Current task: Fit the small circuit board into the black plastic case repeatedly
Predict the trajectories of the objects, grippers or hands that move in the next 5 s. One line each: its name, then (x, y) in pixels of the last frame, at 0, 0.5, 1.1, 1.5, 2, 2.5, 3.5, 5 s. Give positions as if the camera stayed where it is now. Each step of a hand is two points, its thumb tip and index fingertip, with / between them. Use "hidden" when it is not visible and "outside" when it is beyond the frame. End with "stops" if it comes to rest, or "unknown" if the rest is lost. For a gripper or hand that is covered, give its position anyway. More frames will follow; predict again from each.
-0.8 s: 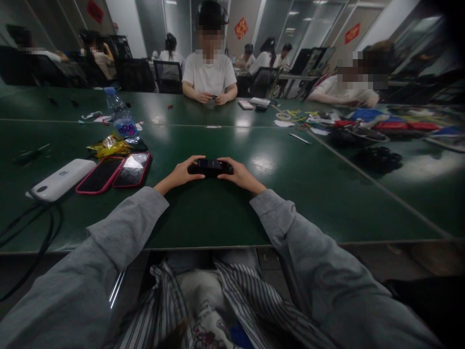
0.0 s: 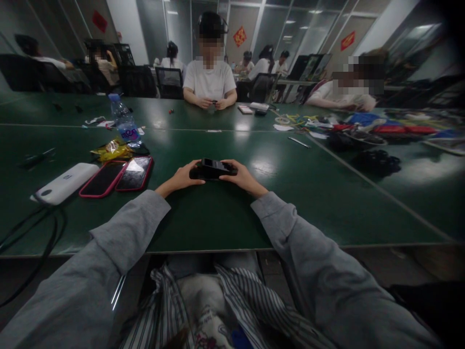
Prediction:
black plastic case: (216, 168) (247, 153) (246, 158) (231, 155) (218, 166) (217, 168) (213, 170) (248, 157)
right hand: (220, 178)/(221, 163) (248, 162)/(255, 151) (246, 164)/(254, 153) (233, 165)/(235, 151) (221, 177)/(220, 161) (221, 178)/(221, 163) (220, 181)/(220, 166) (248, 163)/(257, 152)

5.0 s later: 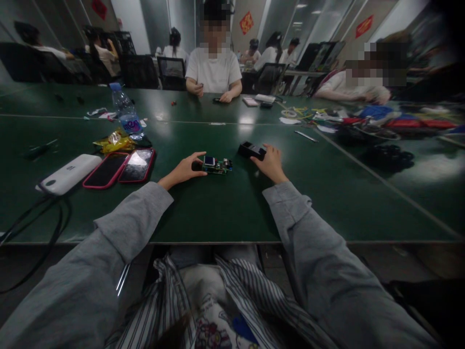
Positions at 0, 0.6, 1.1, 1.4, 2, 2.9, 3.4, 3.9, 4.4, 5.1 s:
black plastic case: (252, 151) (238, 148) (222, 159) (221, 160) (218, 164) (222, 159) (247, 149) (248, 153) (249, 152) (225, 157)
right hand: (252, 157)/(262, 146) (240, 157)/(245, 144) (226, 169)/(228, 155) (225, 170)/(226, 154) (223, 175)/(223, 160) (225, 171)/(228, 155) (247, 157)/(255, 147) (249, 158)/(259, 147) (249, 158)/(257, 149) (228, 165)/(229, 151)

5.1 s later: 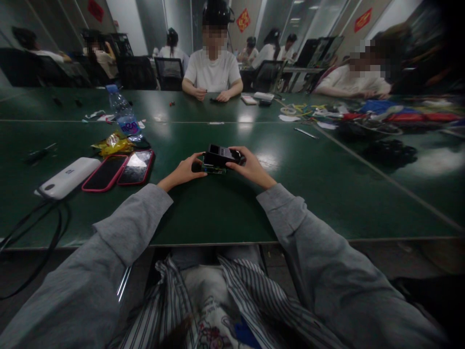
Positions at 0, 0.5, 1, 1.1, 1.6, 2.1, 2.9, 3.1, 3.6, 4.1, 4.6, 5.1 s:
black plastic case: (224, 156) (221, 159) (222, 161) (222, 161) (222, 161) (223, 159) (225, 158) (222, 159) (218, 165) (218, 164) (219, 165) (244, 139)
right hand: (227, 165)/(228, 149) (225, 169)/(225, 155) (226, 170)/(226, 155) (226, 170)/(226, 155) (226, 171)/(227, 156) (226, 169)/(230, 154) (229, 168)/(233, 153) (227, 170)/(230, 154) (224, 174)/(225, 159) (223, 174)/(225, 159) (224, 174)/(224, 159) (245, 148)/(252, 137)

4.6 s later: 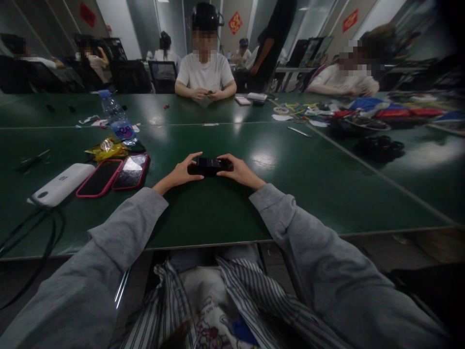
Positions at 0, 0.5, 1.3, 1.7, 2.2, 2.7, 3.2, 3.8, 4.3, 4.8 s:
black plastic case: (214, 166) (236, 140) (244, 151) (243, 148) (241, 151) (241, 151) (237, 154) (228, 145) (215, 154) (213, 158)
left hand: (202, 178)/(202, 153) (201, 177)/(200, 153) (201, 175)/(199, 153) (200, 173)/(198, 151) (200, 170)/(198, 150) (201, 169)/(198, 150) stops
right hand: (219, 174)/(218, 160) (238, 149)/(245, 137) (245, 157)/(251, 147) (244, 155)/(250, 146) (243, 156)/(248, 146) (245, 156)/(248, 145) (240, 159)/(243, 148) (230, 154)/(235, 139) (221, 162)/(221, 144) (220, 167)/(218, 150)

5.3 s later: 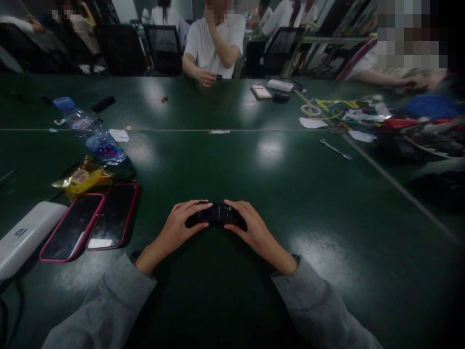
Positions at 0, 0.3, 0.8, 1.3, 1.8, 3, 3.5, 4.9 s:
black plastic case: (217, 213) (216, 212) (215, 212) (216, 211) (217, 211) (262, 190) (258, 192) (224, 212)
left hand: (206, 224)/(211, 204) (206, 223)/(210, 204) (206, 223)/(211, 204) (206, 222)/(211, 204) (205, 223)/(204, 194) (204, 223)/(202, 193) stops
right hand: (228, 225)/(225, 202) (227, 223)/(225, 200) (228, 227)/(224, 204) (230, 221)/(220, 218) (227, 222)/(230, 196) (262, 199)/(276, 186) (260, 202)/(272, 186) (231, 224)/(233, 201)

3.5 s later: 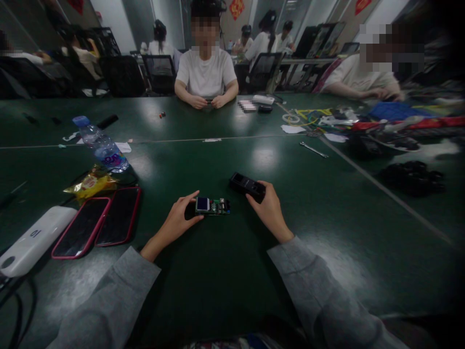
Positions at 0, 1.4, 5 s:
black plastic case: (247, 187) (218, 203) (215, 206)
right hand: (249, 195)/(258, 181) (224, 214)/(225, 193) unknown

